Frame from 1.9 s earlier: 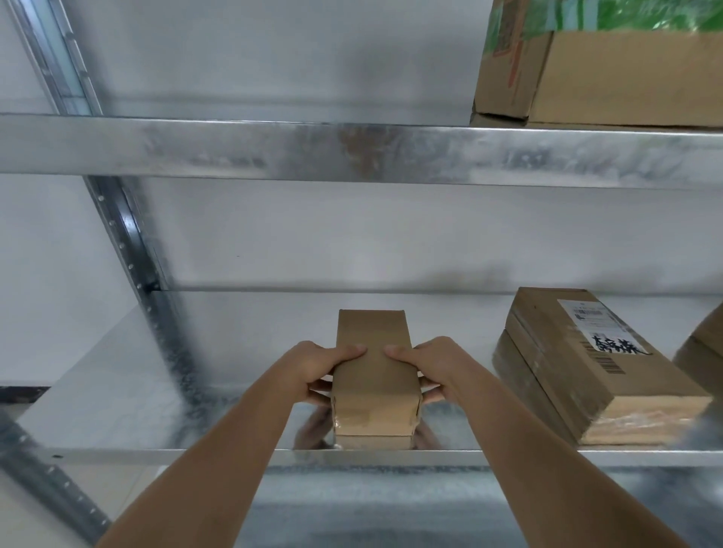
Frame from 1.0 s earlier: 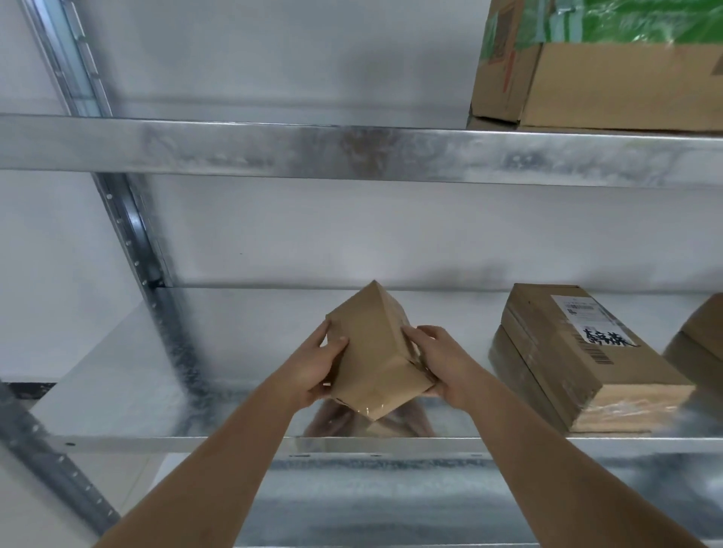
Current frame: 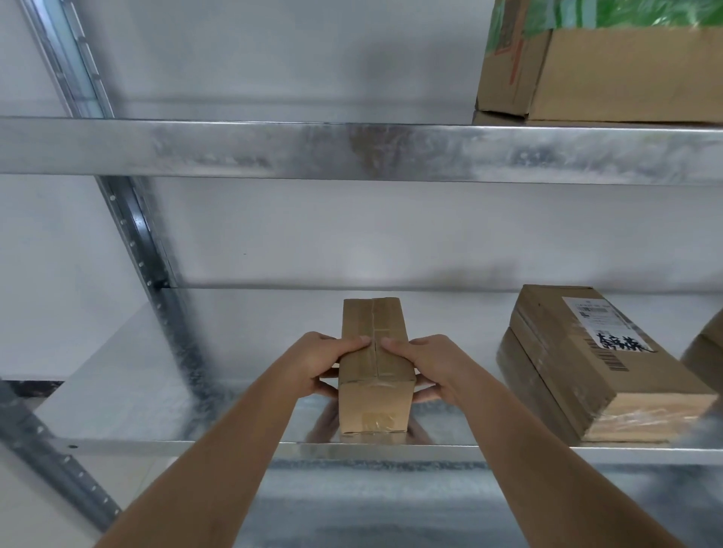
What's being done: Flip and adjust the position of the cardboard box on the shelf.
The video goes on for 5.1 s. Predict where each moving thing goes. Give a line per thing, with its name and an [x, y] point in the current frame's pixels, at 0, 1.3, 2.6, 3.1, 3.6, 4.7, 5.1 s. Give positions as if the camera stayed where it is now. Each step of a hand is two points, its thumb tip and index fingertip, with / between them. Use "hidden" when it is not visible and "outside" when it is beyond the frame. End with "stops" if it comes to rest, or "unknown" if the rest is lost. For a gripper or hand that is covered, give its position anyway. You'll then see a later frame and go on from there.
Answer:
small cardboard box labeled 7786: [375, 366] [380, 355] [382, 356] [381, 355] [385, 354] [386, 327] [375, 354]
left hand: [372, 342]/[361, 357] [358, 279]/[362, 320] [382, 316]/[364, 337] [352, 289]/[353, 335] [344, 351]/[373, 374] [360, 286]/[357, 317] [373, 309]/[363, 340]
right hand: [379, 342]/[385, 356] [416, 279]/[403, 323] [387, 318]/[394, 338] [418, 296]/[401, 339] [421, 371]/[397, 380] [405, 286]/[400, 319] [380, 306]/[395, 336]

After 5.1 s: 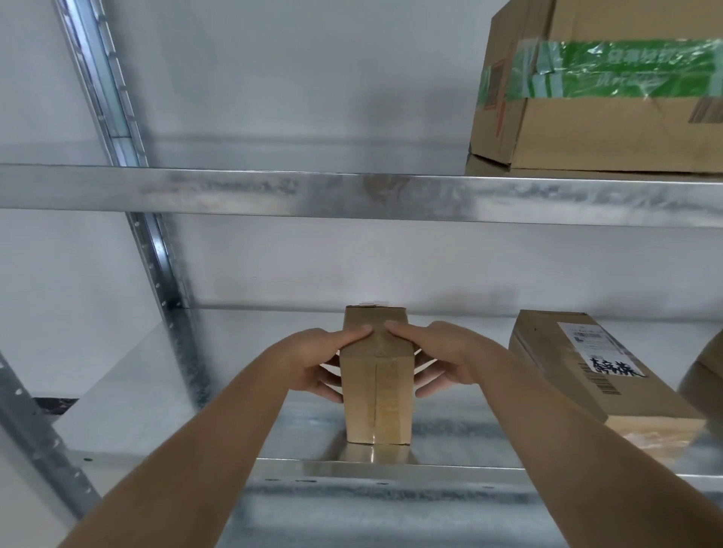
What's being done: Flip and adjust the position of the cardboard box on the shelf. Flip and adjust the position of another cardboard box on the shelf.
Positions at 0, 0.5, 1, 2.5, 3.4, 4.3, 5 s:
left hand: [376, 331]/[366, 360] [382, 337]/[367, 361] [382, 339]/[368, 362] [359, 363]/[350, 364] [331, 373]/[357, 389] [325, 367]/[360, 385] [371, 315]/[366, 320]
right hand: [382, 329]/[397, 357] [379, 334]/[395, 363] [381, 338]/[393, 364] [405, 364]/[394, 369] [416, 372]/[391, 381] [412, 385]/[388, 391] [494, 345]/[485, 364]

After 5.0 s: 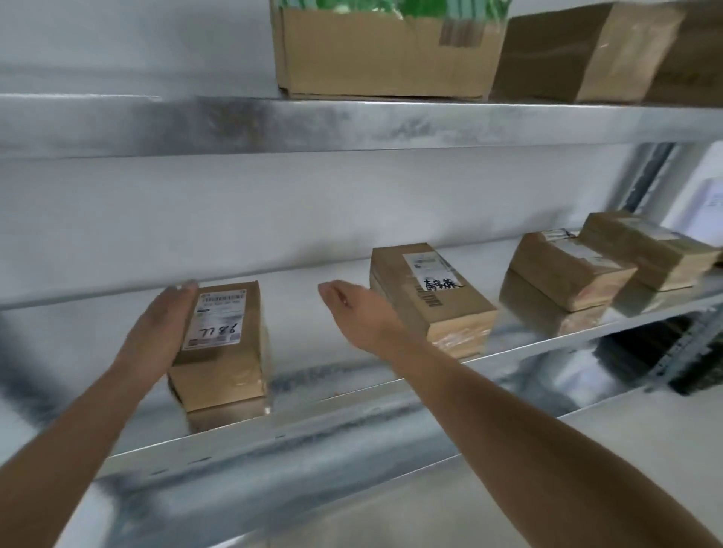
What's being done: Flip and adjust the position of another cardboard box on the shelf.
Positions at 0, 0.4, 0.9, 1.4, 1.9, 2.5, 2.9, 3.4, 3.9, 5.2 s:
long cardboard box with black handwriting on its label: [430, 297] [430, 297] [431, 301] [432, 297] [435, 277] [434, 281] [439, 279] [439, 275] [430, 273] [430, 270]
left hand: [191, 277]/[198, 284] [397, 262]/[365, 277] [420, 300]/[430, 305] [409, 309]/[431, 309] [411, 321]/[427, 312] [405, 324]/[415, 308] [448, 314]/[430, 304] [444, 322]/[427, 303] [434, 314]/[427, 305] [413, 304]/[414, 308]
right hand: [327, 284]/[326, 304] [485, 270]/[481, 263] [472, 293]/[451, 315] [476, 293]/[454, 314] [484, 306]/[467, 297] [489, 317]/[463, 295] [489, 315]/[463, 294] [489, 306]/[462, 288] [481, 293]/[461, 292] [475, 301]/[463, 279]

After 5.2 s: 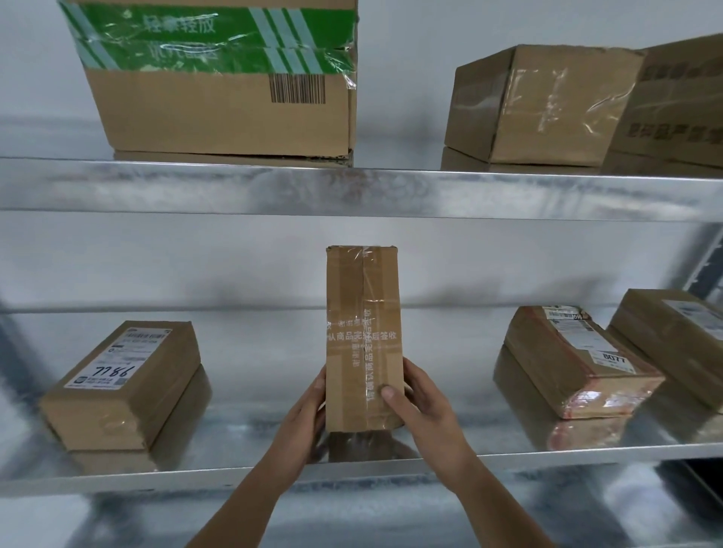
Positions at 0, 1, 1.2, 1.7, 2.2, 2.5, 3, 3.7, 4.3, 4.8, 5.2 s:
long cardboard box with black handwriting on its label: [364, 338] [360, 339] [364, 346] [370, 342] [368, 343] [363, 349] [363, 347] [367, 344] [366, 343] [363, 339] [379, 335]
left hand: [327, 376]/[342, 378] [302, 382]/[316, 368] [312, 395]/[321, 378] [315, 396]/[325, 374] [310, 386]/[327, 374] [317, 394]/[327, 379] [327, 390]/[331, 376] [312, 405]/[332, 385] [313, 409]/[330, 385] [319, 370]/[340, 381] [322, 349]/[339, 330]
right hand: [383, 388]/[386, 357] [366, 388]/[384, 370] [385, 384]/[400, 369] [422, 390]/[405, 377] [419, 391]/[405, 380] [401, 399]/[415, 381] [391, 383]/[390, 362] [413, 387]/[395, 371] [409, 388]/[394, 371] [405, 369]/[395, 349] [410, 337]/[394, 342]

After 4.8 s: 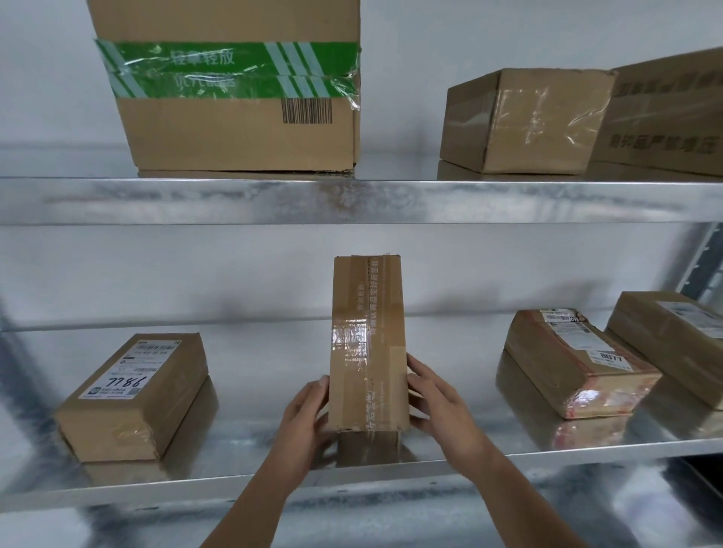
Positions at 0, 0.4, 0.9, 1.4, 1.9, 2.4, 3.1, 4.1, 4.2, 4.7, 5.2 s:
long cardboard box with black handwriting on its label: [368, 343] [384, 339] [380, 348] [383, 353] [373, 343] [386, 339] [374, 339] [376, 359] [374, 363] [379, 387] [379, 382]
left hand: [327, 375]/[347, 385] [330, 354]/[345, 335] [350, 367]/[361, 333] [354, 368]/[355, 334] [324, 314]/[355, 328] [339, 325]/[361, 329] [328, 316]/[357, 330] [311, 334]/[350, 358] [326, 342]/[357, 367] [335, 358]/[349, 385] [366, 360]/[356, 377]
right hand: [410, 370]/[400, 352] [414, 340]/[399, 345] [410, 342]/[389, 331] [413, 344]/[390, 333] [422, 327]/[397, 333] [432, 328]/[399, 346] [410, 324]/[383, 337] [399, 329]/[384, 335] [390, 339]/[382, 337] [390, 370]/[406, 339] [387, 360]/[392, 371]

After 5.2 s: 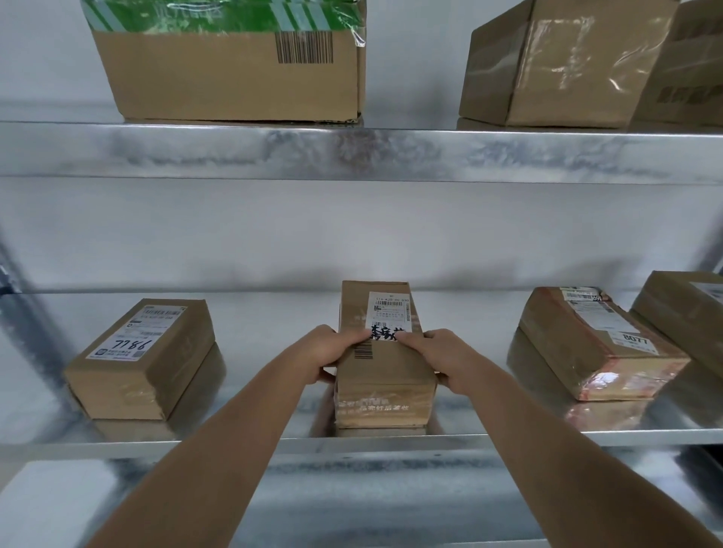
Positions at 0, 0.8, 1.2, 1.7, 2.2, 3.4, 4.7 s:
left hand: [372, 332]/[361, 349] [370, 334]/[361, 340] [370, 334]/[361, 340] [363, 323]/[360, 341] [366, 296]/[361, 328] [368, 318]/[364, 335] [358, 307]/[355, 343]
right hand: [393, 334]/[398, 345] [392, 337]/[397, 345] [393, 337]/[396, 343] [401, 315]/[403, 340] [392, 305]/[415, 304] [380, 323]/[381, 338] [391, 337]/[401, 346]

